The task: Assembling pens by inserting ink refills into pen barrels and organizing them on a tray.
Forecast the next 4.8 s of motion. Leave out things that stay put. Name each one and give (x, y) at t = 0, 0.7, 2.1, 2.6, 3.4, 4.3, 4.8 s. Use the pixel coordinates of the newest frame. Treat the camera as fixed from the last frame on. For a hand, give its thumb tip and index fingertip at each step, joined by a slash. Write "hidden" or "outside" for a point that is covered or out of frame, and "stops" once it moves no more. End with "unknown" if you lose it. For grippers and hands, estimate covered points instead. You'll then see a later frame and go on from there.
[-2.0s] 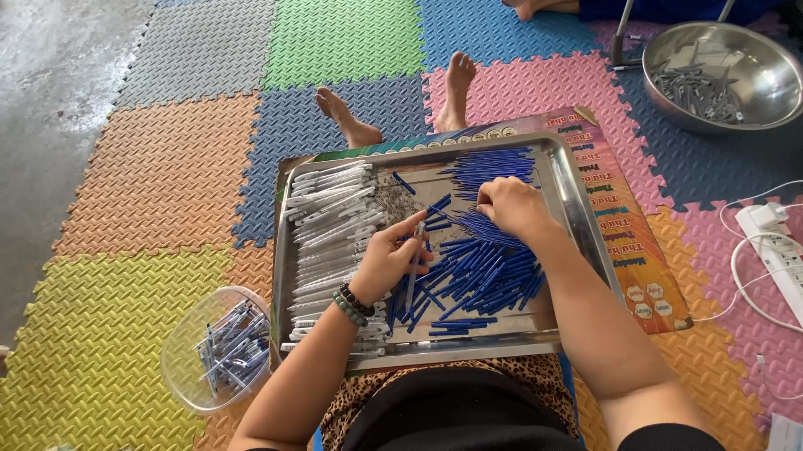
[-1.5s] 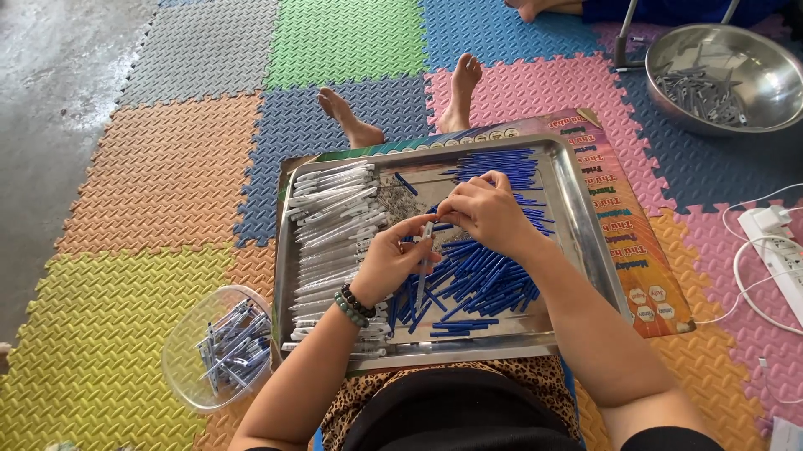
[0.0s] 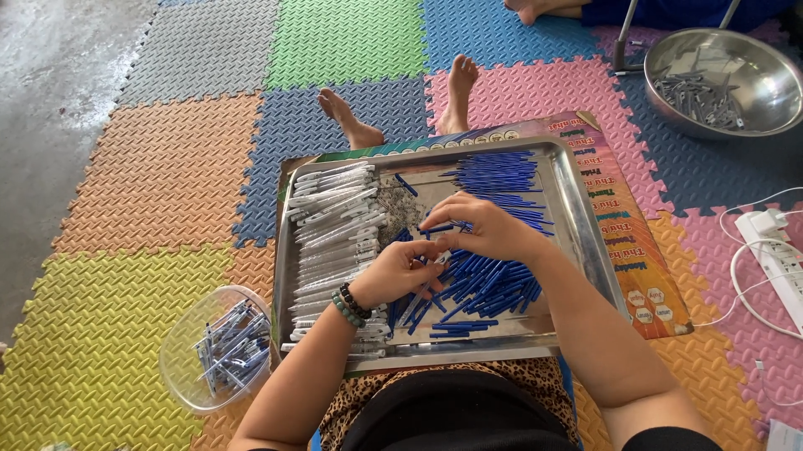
clear pen barrel with white clip: (423, 281) (417, 258) (417, 261) (421, 266) (433, 265) (422, 259) (422, 260)
blue plastic pen tube: hidden (447, 264) (446, 201) (442, 200) (439, 203) (441, 213) (437, 217)
left hand: (438, 268)/(446, 251) (417, 231)/(419, 205) (425, 231)/(424, 213) (432, 238)/(430, 219) (438, 247)/(432, 221) (430, 241)/(430, 223) (429, 239)/(428, 221)
right hand: (437, 244)/(423, 228) (454, 271)/(452, 261) (445, 202)/(437, 182) (444, 209)/(438, 178) (437, 215)/(440, 180) (446, 202)/(442, 191) (442, 212)/(439, 210)

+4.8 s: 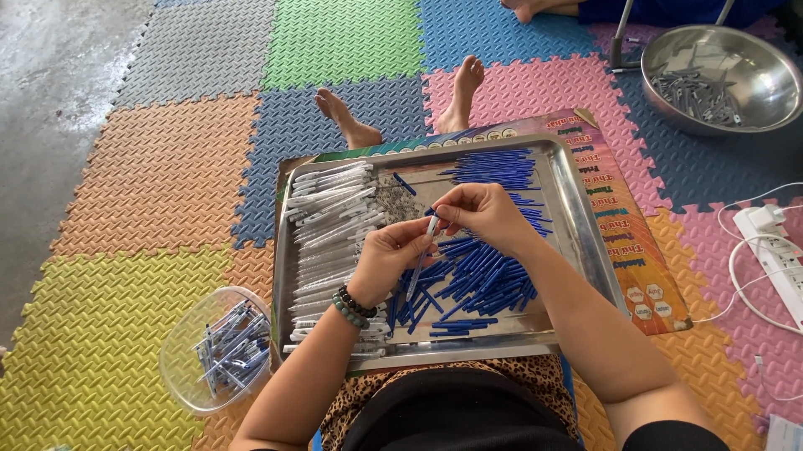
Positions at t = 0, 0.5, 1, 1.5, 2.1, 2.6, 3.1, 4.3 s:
clear pen barrel with white clip: (420, 258) (420, 260) (420, 260) (397, 247) hidden hidden hidden hidden
clear pen barrel with white clip: hidden hidden hidden hidden hidden hidden (364, 221) (428, 264)
left hand: (427, 237)/(426, 219) (427, 238)/(425, 222) (427, 239)/(427, 223) (399, 224)/(395, 189) (186, 283)/(169, 268) (357, 264)/(358, 257) (362, 230)/(368, 223) (421, 223)/(421, 220)
right hand: (440, 211)/(437, 208) (439, 213)/(438, 213) (440, 216)/(439, 215) (438, 211)/(436, 204) (437, 233)/(439, 227) (437, 231)/(441, 228) (446, 222)/(438, 220) (433, 230)/(430, 219)

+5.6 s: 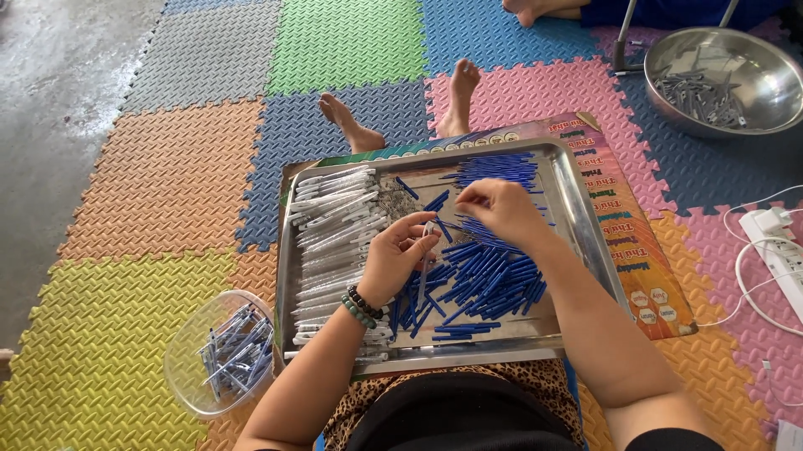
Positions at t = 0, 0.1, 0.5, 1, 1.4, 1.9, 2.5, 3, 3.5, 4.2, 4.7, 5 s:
thin blue ink refill: hidden hidden (487, 205) (442, 219) (446, 234) hidden hidden hidden hidden hidden hidden hidden
blue plastic pen tube: hidden hidden hidden hidden hidden hidden (460, 267) (439, 229) (449, 200) (436, 203) stops
left hand: (436, 237)/(431, 215) (436, 237)/(434, 217) (428, 235)/(427, 210) (436, 242)/(434, 219) (437, 252)/(440, 235) (426, 232)/(422, 199) (428, 231)/(426, 206) (434, 235)/(431, 216) (434, 233)/(429, 214) (435, 235)/(430, 217) (447, 245)/(436, 223) (445, 244)/(433, 226)
right hand: (458, 210)/(459, 207) (489, 209)/(487, 202) (494, 209)/(496, 208) (448, 217)/(442, 214) (446, 228)/(444, 225) (459, 228)/(462, 224) (469, 274)/(466, 266) (444, 233)/(439, 229) (448, 200)/(447, 175) (435, 219)/(434, 182) stops

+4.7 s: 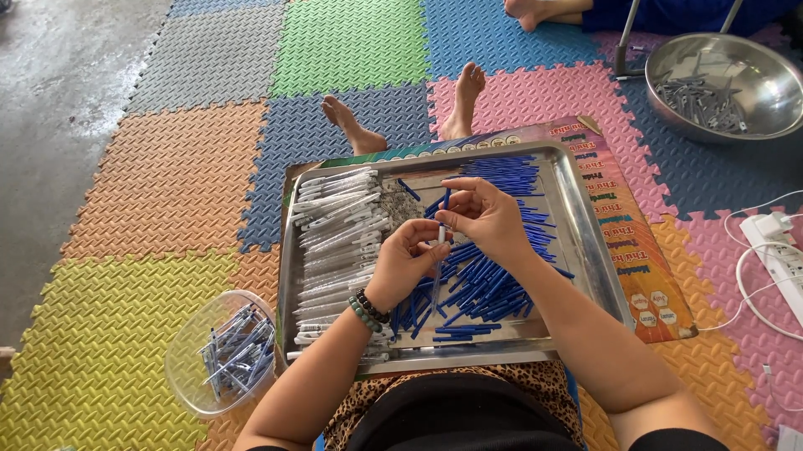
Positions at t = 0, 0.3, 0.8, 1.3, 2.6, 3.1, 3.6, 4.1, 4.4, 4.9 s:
clear pen barrel with white clip: (438, 268) (435, 268) (432, 267) (431, 266) (429, 265) (413, 259) (371, 234) (361, 227) (270, 220) (171, 276)
blue plastic pen tube: (445, 205) (443, 208) (443, 215) (444, 224) hidden hidden hidden hidden hidden hidden
left hand: (450, 247)/(439, 225) (448, 246)/(436, 228) (447, 247)/(436, 231) (445, 249)/(437, 232) (439, 245)/(436, 231) (410, 222)/(407, 193) (353, 201)/(346, 177) (349, 202)/(326, 170) (254, 201)/(214, 170) (164, 281)/(166, 268)
right hand: (438, 219)/(444, 181) (438, 224)/(443, 187) (446, 210)/(443, 196) (445, 215)/(446, 207) (445, 221)/(441, 224) (449, 208)/(446, 201) (449, 210)/(443, 206) (447, 212)/(441, 209) (436, 224)/(430, 216) (439, 238)/(435, 230)

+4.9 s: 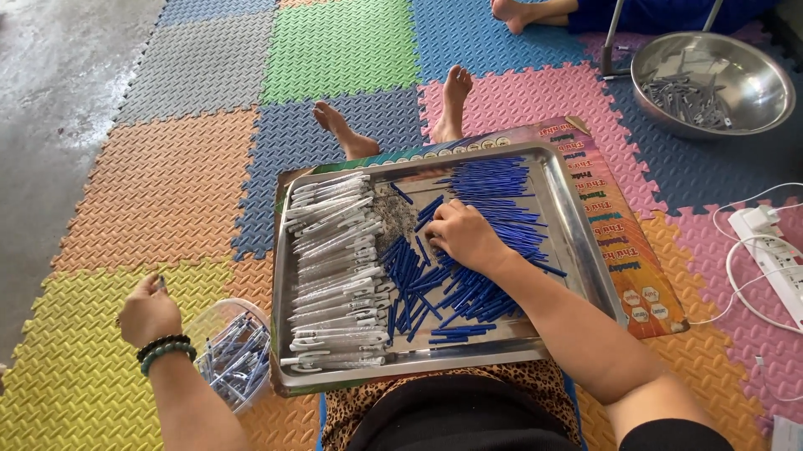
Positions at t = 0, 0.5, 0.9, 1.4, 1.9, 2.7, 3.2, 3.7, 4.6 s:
clear pen barrel with white clip: hidden hidden hidden (371, 227) (405, 232) (431, 262) (430, 258) (430, 260) (425, 265)
left hand: (157, 290)/(158, 277) (348, 272)/(351, 241) (356, 249)/(352, 241) (366, 245)/(363, 233) (407, 210)/(409, 174) (436, 237)/(432, 215) (435, 236)/(432, 215) (437, 241)/(436, 218) (431, 234)/(432, 209)
right hand: (432, 240)/(428, 232) (430, 242)/(432, 238) (430, 242)/(432, 237) (426, 266)/(431, 259) (446, 269)/(451, 264) (435, 214)/(435, 208) (441, 206)/(441, 200) (442, 217)/(442, 213) (480, 202)/(476, 198)

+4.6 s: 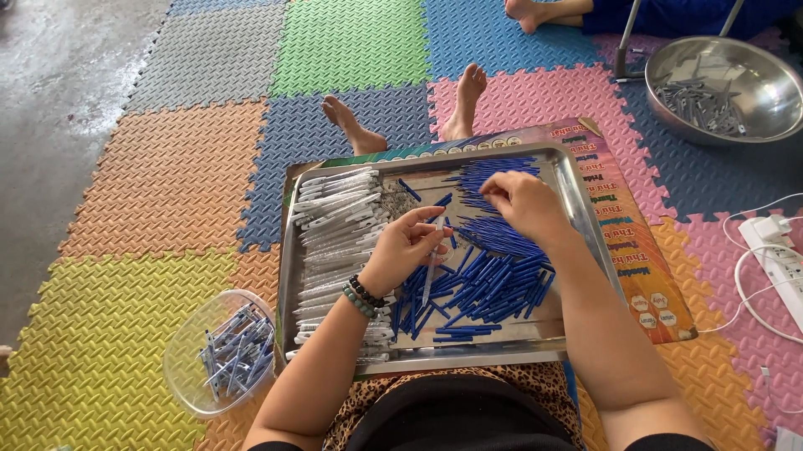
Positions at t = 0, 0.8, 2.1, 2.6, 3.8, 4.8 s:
clear pen barrel with white clip: (432, 263) (431, 266) (429, 274) (428, 235) (425, 256) (426, 264)
left hand: (439, 232)/(440, 207) (442, 237)/(447, 216) (444, 248)/(452, 230) (419, 215)/(421, 182) (435, 227)/(436, 204) (439, 241)/(446, 217)
right hand: (488, 201)/(485, 198) (456, 216)/(454, 213) (458, 226)/(451, 228) (451, 285)/(454, 271) (460, 210)/(449, 202) (466, 212)/(455, 207)

